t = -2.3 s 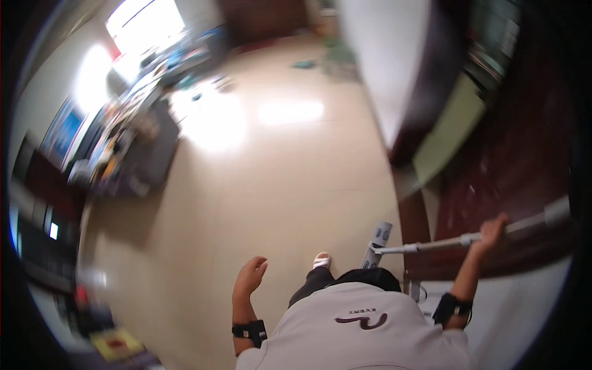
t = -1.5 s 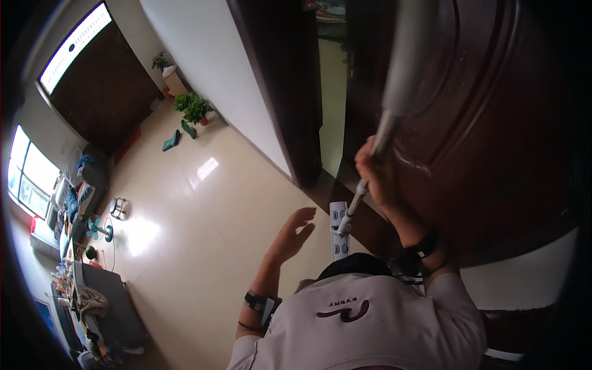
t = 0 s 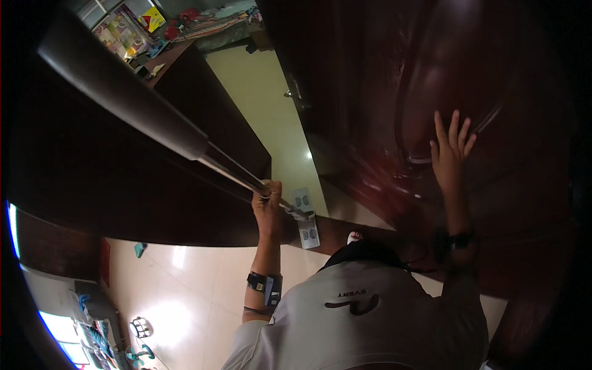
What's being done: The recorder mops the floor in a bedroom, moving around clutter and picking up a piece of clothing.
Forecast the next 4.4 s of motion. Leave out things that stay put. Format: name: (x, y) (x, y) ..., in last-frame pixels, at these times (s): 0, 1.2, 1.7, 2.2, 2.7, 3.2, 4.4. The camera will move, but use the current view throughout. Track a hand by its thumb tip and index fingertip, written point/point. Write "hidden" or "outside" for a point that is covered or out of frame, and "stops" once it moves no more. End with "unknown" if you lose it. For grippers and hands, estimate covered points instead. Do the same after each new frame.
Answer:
flat mop with metal pole: (254, 183) (248, 132) (246, 136) (274, 119) (299, 94) (313, 93) (338, 87)
dark red wooden door: (426, 129) (476, 176) (507, 211) (508, 247) (508, 245) (514, 232) hidden
left hand: (278, 184)/(277, 188) (267, 128)/(266, 136) (261, 130)/(261, 139) (274, 106)/(272, 113) (297, 85)/(295, 91) (310, 80)/(309, 86) (346, 65)/(341, 71)
right hand: (438, 140)/(438, 114) (469, 163)/(470, 147) (473, 165)/(474, 152) (484, 191)/(489, 190) (488, 197)/(492, 200) (483, 194)/(489, 194) unknown

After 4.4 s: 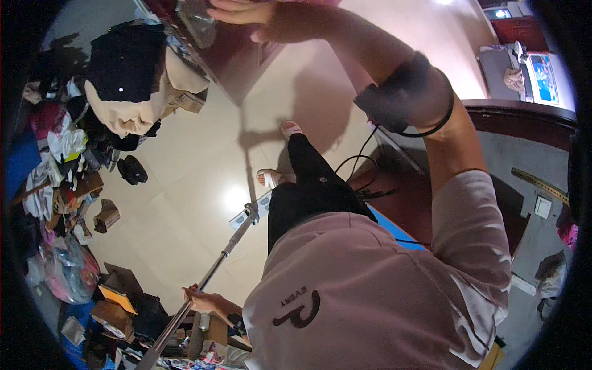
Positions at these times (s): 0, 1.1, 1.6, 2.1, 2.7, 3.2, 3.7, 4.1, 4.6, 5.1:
flat mop with metal pole: (208, 276) (212, 312) (201, 320) (189, 319) (173, 319) (175, 322) (169, 319) (168, 318) (165, 308) (163, 301)
dark red wooden door: hidden outside outside (247, 3) outside (260, 15) (266, 10) (261, 9) (250, 9) outside
left hand: (186, 294)/(192, 290) (196, 328)/(207, 328) (195, 338)/(201, 334) (188, 347)/(192, 341) (171, 346)/(175, 342) (170, 345)/(175, 342) (165, 341)/(169, 339) (162, 342)/(168, 339) (154, 331)/(156, 331) (147, 328)/(152, 327)

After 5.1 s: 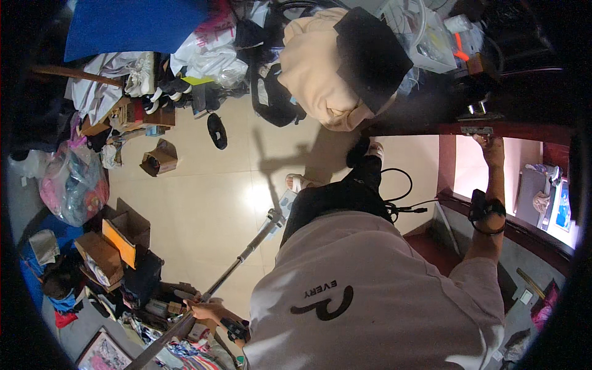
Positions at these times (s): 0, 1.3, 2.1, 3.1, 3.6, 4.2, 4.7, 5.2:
flat mop with metal pole: (224, 277) (238, 278) (285, 295) (330, 365) outside outside outside outside
dark red wooden door: (476, 116) (477, 121) (487, 129) hidden hidden hidden hidden hidden
left hand: (187, 299)/(191, 298) (210, 311)/(211, 308) (268, 306)/(270, 305) (319, 325)/(311, 321) (326, 343)/(322, 339) (334, 357)/(332, 354) outside outside
right hand: (476, 135)/(483, 122) (471, 133)/(482, 120) (489, 148)/(489, 139) outside outside outside outside outside

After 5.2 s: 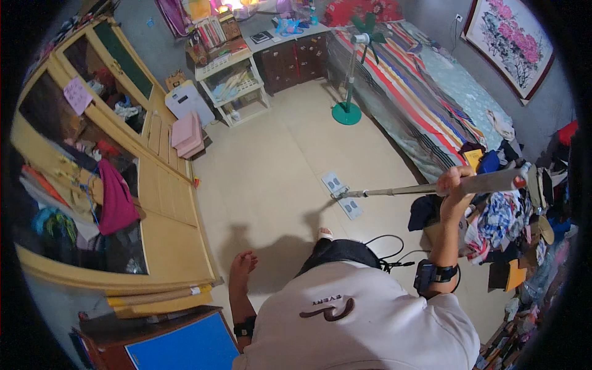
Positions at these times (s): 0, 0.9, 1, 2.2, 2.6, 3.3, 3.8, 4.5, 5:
flat mop with metal pole: (416, 190) (343, 42) (340, 39) (338, 89) (339, 84) (325, 67) stops
left hand: (249, 255)/(253, 252) (234, 113)/(236, 116) (235, 106)/(237, 109) (348, 118)/(349, 131) (347, 99)/(348, 108) (333, 83)/(333, 89) (332, 96)/(331, 102) (337, 93)/(336, 99) (333, 96)/(336, 92)
right hand: (454, 166)/(455, 176) (368, 18)/(375, 19) (365, 16)/(371, 17) (369, 112)/(365, 118) (363, 90)/(361, 98) (339, 63)/(339, 71) (336, 61)/(340, 72) (328, 68)/(338, 67) (333, 64)/(342, 66)

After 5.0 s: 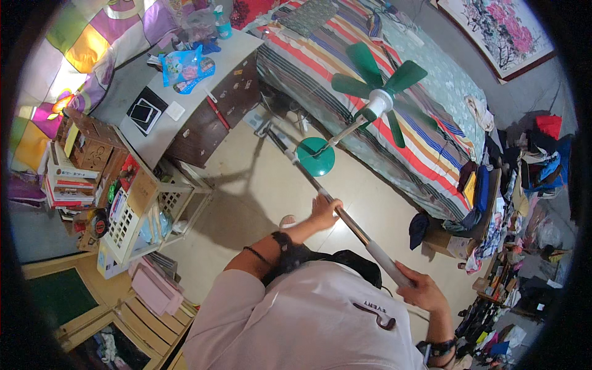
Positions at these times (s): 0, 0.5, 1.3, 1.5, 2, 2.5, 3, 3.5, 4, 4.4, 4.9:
flat mop with metal pole: (326, 195) (311, 182) (304, 191) (305, 195) (301, 205) (305, 214) (306, 220) (288, 211) (277, 212) (185, 231) (166, 251)
left hand: (338, 216)/(340, 207) (313, 197)/(317, 184) (322, 216)/(317, 196) (323, 218)/(320, 202) (317, 223)/(314, 203) (329, 239)/(327, 223) (331, 240)/(326, 229) (309, 224)/(302, 217) (314, 230)/(311, 224) (189, 238)/(188, 240) (144, 260)/(150, 262)
right hand: (399, 293)/(399, 266) (378, 261)/(374, 233) (375, 272)/(371, 245) (378, 273)/(372, 247) (372, 279)/(366, 251) (395, 289)/(386, 266) (402, 288)/(392, 263) (377, 271)/(365, 249) (380, 265)/(354, 248) (273, 176)/(251, 168) (214, 123)/(209, 122)

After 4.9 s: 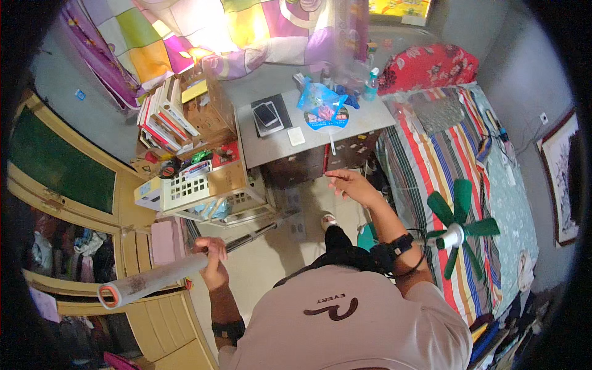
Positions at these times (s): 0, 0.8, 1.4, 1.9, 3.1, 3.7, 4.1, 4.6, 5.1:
flat mop with metal pole: (229, 246) (247, 241) (247, 247) (250, 246) (285, 254) stops
blue snack bag: (322, 100) (317, 105) (321, 121) (320, 123) (318, 101) stops
small pink wrapped candy: hidden hidden hidden hidden (250, 162) (248, 180) (252, 182) (258, 190) (251, 196)
left hand: (213, 245)/(215, 248) (212, 227)/(214, 234) (210, 221)/(213, 231) (218, 216)/(221, 226) (242, 162)/(242, 161) (238, 174)/(240, 173) (244, 182)/(247, 183) (248, 188)/(250, 190) (241, 192)/(243, 191)
right hand: (331, 181)/(326, 175) (326, 99)/(327, 97) (325, 111)/(324, 112) (324, 114)/(325, 116) (247, 151)/(247, 155) (243, 175)/(240, 178) (248, 176)/(248, 174) (250, 185)/(249, 186) (246, 188)/(244, 186)

